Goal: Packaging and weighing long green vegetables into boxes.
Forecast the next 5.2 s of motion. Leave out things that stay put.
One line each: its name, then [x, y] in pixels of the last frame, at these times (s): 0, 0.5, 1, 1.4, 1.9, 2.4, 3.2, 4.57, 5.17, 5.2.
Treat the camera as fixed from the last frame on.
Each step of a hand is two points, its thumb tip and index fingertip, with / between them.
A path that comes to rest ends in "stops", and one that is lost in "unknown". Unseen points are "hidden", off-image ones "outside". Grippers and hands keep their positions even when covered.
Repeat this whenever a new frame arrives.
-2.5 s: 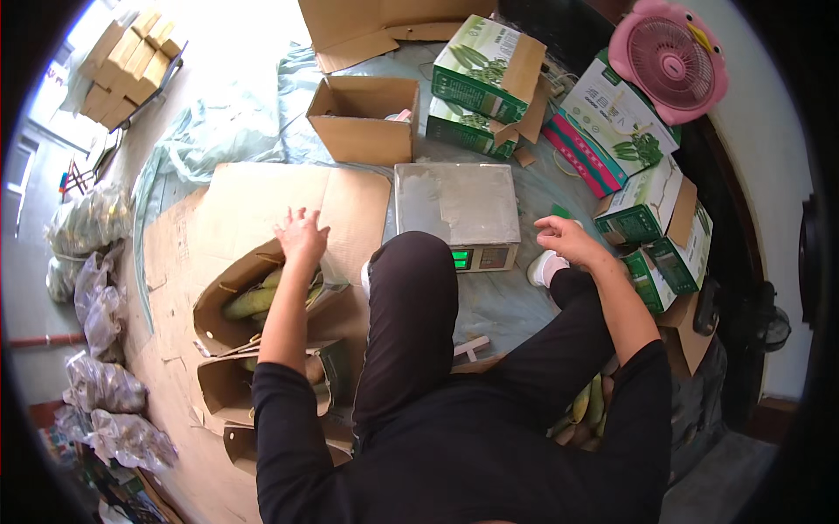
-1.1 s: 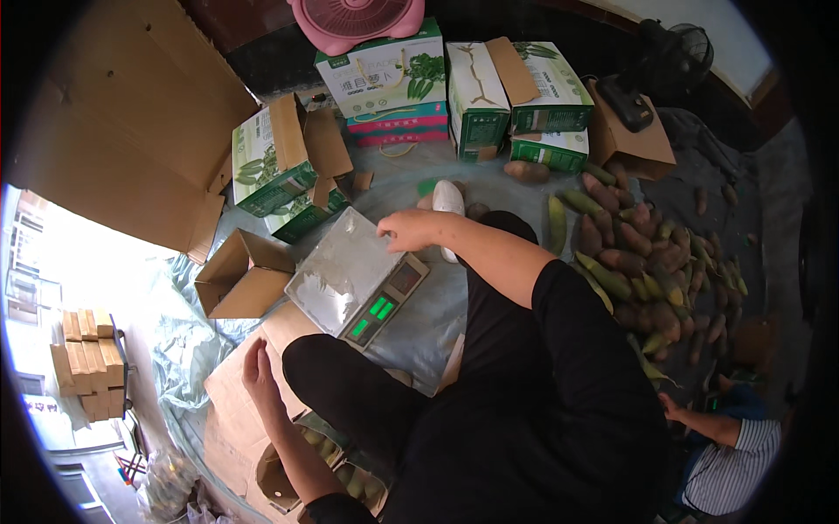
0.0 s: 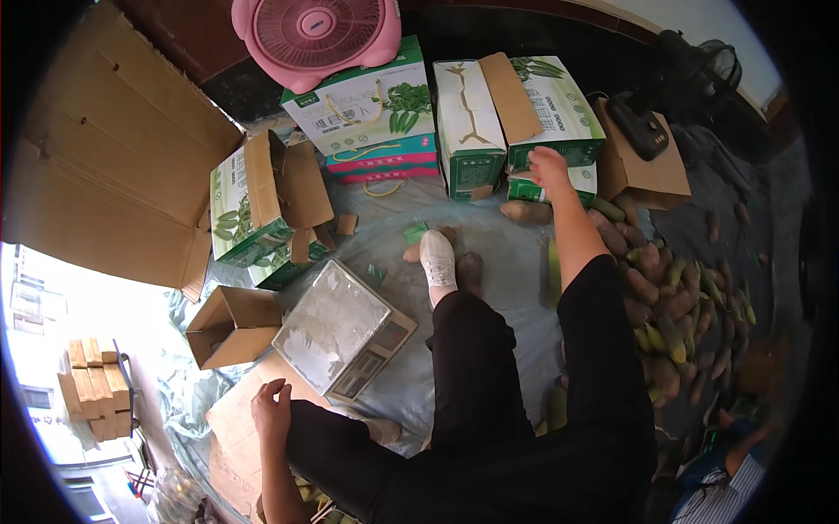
green and white cardboard box with yellow rope handles: [548, 102] [546, 106] [570, 128] [592, 153] [517, 168] [282, 326] [287, 340] [316, 345] stops
left hand: [286, 388]/[282, 382] [286, 389]/[281, 385] [281, 391]/[277, 386] [277, 396]/[273, 390] [272, 409]/[266, 402] [262, 418]/[253, 408] [270, 421]/[258, 408] [259, 410]/[249, 398] stops
right hand: [528, 152]/[533, 149] [506, 132]/[507, 127] [608, 153]/[612, 144] [682, 153]/[681, 141] [634, 117]/[616, 91] [259, 261]/[254, 237] [346, 332]/[326, 311] [539, 289]/[536, 277] [558, 407]/[567, 389] [556, 410]/[569, 393]

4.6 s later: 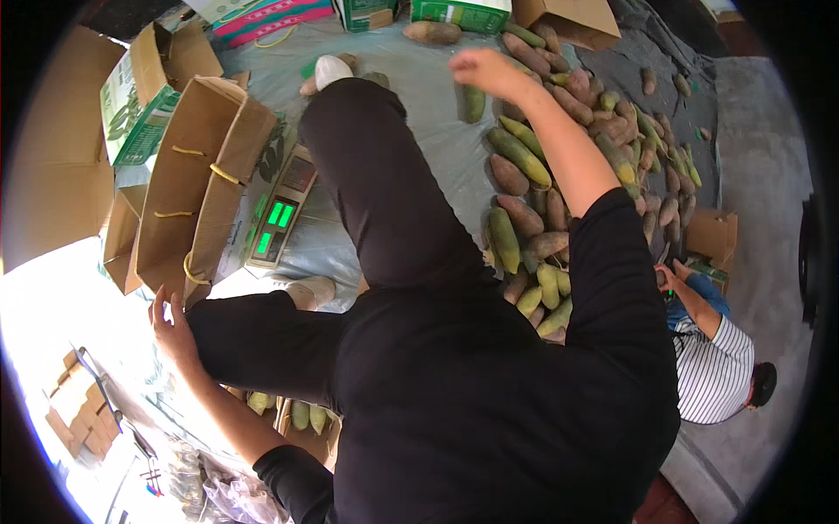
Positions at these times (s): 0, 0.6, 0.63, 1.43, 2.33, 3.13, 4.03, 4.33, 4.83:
green and white cardboard box with yellow rope handles: [210, 183] [210, 183] [210, 183] [205, 177] [193, 191] [201, 192] [201, 187] [201, 189] [194, 195]
stubby green radish: [503, 238] [504, 238] [506, 238] [482, 180] [158, 203] hidden hidden hidden [207, 198]
long reddish-brown radish: [519, 215] [519, 215] [519, 215] [519, 215] [519, 215] [519, 215] [507, 226] [515, 230] [500, 198]
left hand: [171, 296]/[160, 288] [168, 297]/[159, 290] [169, 295]/[160, 288] [216, 248]/[210, 243] [206, 253]/[201, 246] [197, 261]/[188, 256] [201, 263]/[194, 255] [203, 262]/[197, 257] [207, 258]/[200, 253]
right hand: [454, 78]/[449, 69] [501, 234]/[508, 215] [500, 238]/[510, 221] [481, 182]/[488, 160] [181, 210]/[154, 184] [439, 64]/[437, 50] [515, 229]/[518, 210] [501, 238]/[500, 228] [498, 199]/[504, 185]

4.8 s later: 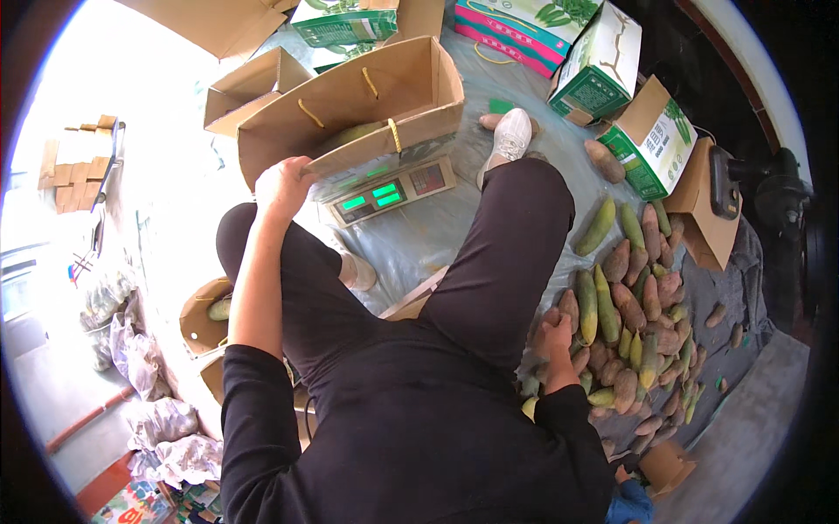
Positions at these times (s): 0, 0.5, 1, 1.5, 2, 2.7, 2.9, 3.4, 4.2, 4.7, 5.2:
green and white cardboard box with yellow rope handles: [351, 121] [354, 122] [338, 124] [355, 115] [346, 113] [354, 116] [353, 115] [355, 117] [349, 111] [340, 111] [330, 112]
long reddish-brown radish: [549, 325] [545, 136] [399, 61] hidden hidden hidden hidden hidden hidden hidden hidden
short brown radish: hidden [553, 355] [553, 355] [553, 355] [545, 361] [524, 348] [538, 337] [580, 187] hidden hidden hidden
left hand: [314, 176]/[310, 166] [316, 175]/[315, 163] [317, 176]/[313, 165] [310, 169]/[303, 157] [300, 166]/[294, 156] [308, 173]/[299, 162] [312, 177]/[306, 167] [315, 176]/[311, 164] [309, 170]/[302, 161] [299, 168]/[292, 162] [291, 173]/[286, 166]
right hand: [545, 323]/[557, 317] [598, 150]/[616, 134] [404, 82]/[408, 51] [574, 217]/[583, 206] [549, 367]/[554, 358] [534, 363]/[539, 351] [530, 346]/[550, 333] [578, 201]/[608, 179] [526, 198]/[539, 186] [580, 333]/[597, 333] [560, 324]/[576, 327]

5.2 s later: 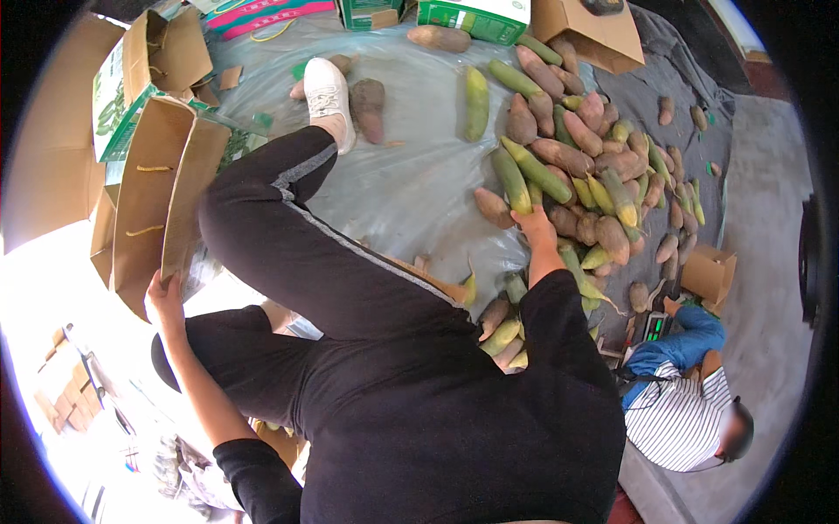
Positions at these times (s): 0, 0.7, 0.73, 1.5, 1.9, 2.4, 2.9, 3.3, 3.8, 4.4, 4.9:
long green radish with yellowish end: [511, 181] [506, 158] [503, 152] [150, 198] [166, 199] [183, 200] [196, 201] stops
plump reddish-brown radish: [493, 207] [493, 207] [493, 207] [493, 207] [493, 207] [499, 193] [493, 216] [491, 213] [371, 75] [220, 139] [220, 139]
left hand: [175, 274]/[169, 270] [191, 267]/[186, 260] [191, 267]/[187, 260] [188, 269]/[184, 263] [183, 271]/[178, 264] stops
right hand: [513, 216]/[532, 209] [520, 175]/[519, 183] [518, 171]/[516, 178] [178, 153]/[186, 138] [435, 103]/[443, 92] [504, 205]/[511, 177] [491, 216]/[501, 198] [488, 223]/[499, 202] [372, 90]/[373, 51] [317, 80]/[325, 51] [416, 145]/[430, 132]

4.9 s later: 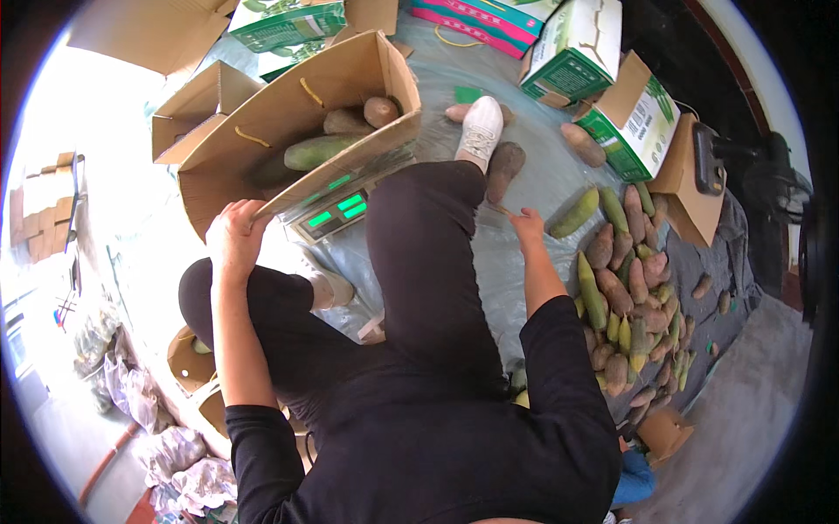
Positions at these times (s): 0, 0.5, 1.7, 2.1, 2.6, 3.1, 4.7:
dark purplish-brown radish: [503, 170] [509, 163] [360, 75] [235, 214] stops
left hand: [266, 215]/[263, 209] [268, 212]/[266, 209] [273, 212]/[273, 202] [274, 211]/[273, 201] [277, 206]/[265, 182] [273, 203]/[258, 180] [255, 317]/[250, 308]
right hand: [508, 215]/[522, 209] [492, 187]/[517, 177] [440, 97]/[425, 77] [445, 100]/[446, 74] [531, 273]/[530, 283] [494, 277]/[491, 278] [479, 288]/[475, 288]

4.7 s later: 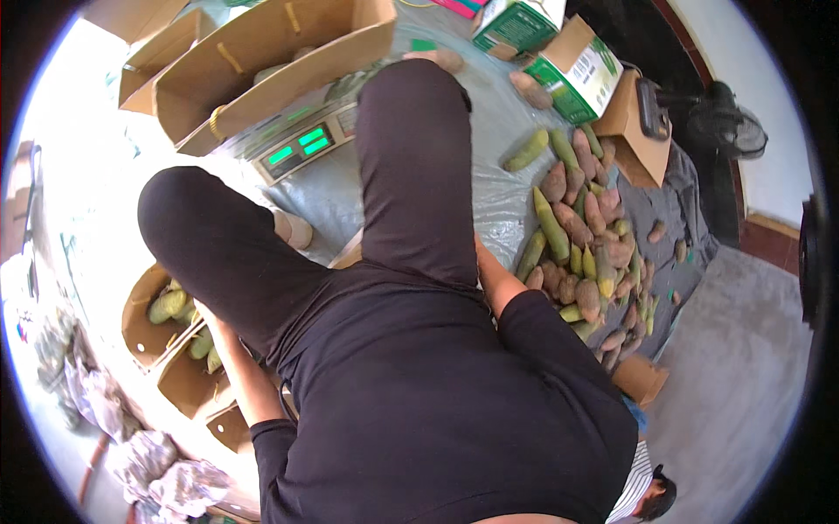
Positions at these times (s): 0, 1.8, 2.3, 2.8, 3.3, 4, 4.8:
long green radish with thin root tail: [531, 254] [513, 225] [512, 202] [509, 166] outside [297, 46] [297, 46]
left hand: [215, 259]/[210, 251] [221, 313]/[216, 307] [214, 300]/[210, 294] [212, 269]/[210, 261] unknown
right hand: [442, 224]/[437, 226] [507, 230]/[527, 229] [471, 230]/[478, 215] [499, 175]/[507, 154] [481, 2]/outside [345, 3]/outside outside

